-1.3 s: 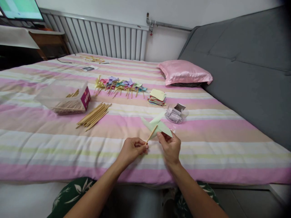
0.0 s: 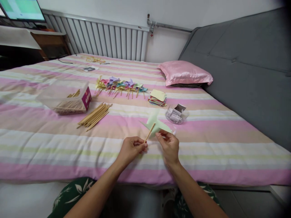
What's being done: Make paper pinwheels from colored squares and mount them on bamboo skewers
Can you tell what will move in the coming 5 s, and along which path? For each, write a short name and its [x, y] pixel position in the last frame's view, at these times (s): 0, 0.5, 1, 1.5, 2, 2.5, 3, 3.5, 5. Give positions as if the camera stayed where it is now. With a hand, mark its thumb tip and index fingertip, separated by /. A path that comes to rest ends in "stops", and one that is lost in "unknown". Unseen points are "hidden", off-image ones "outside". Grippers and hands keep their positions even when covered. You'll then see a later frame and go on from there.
light green paper pinwheel on bamboo skewer: [155, 125] [155, 125] [157, 127] [156, 126] [156, 127] [153, 127] [149, 122] [158, 129] [159, 132]
left hand: [149, 144]/[147, 145] [149, 144]/[147, 145] [150, 145]/[148, 146] [149, 144]/[147, 146] [149, 145]/[147, 146] [149, 143]/[147, 144] [148, 140]/[148, 142] [152, 146]/[151, 149] [153, 150]/[153, 153]
right hand: [157, 133]/[158, 131] [156, 134]/[158, 131] [159, 132]/[160, 134] [156, 134]/[160, 128] [161, 132]/[161, 130] [161, 133]/[161, 130] [163, 133]/[161, 128] [161, 132]/[161, 130] [160, 132]/[162, 133]

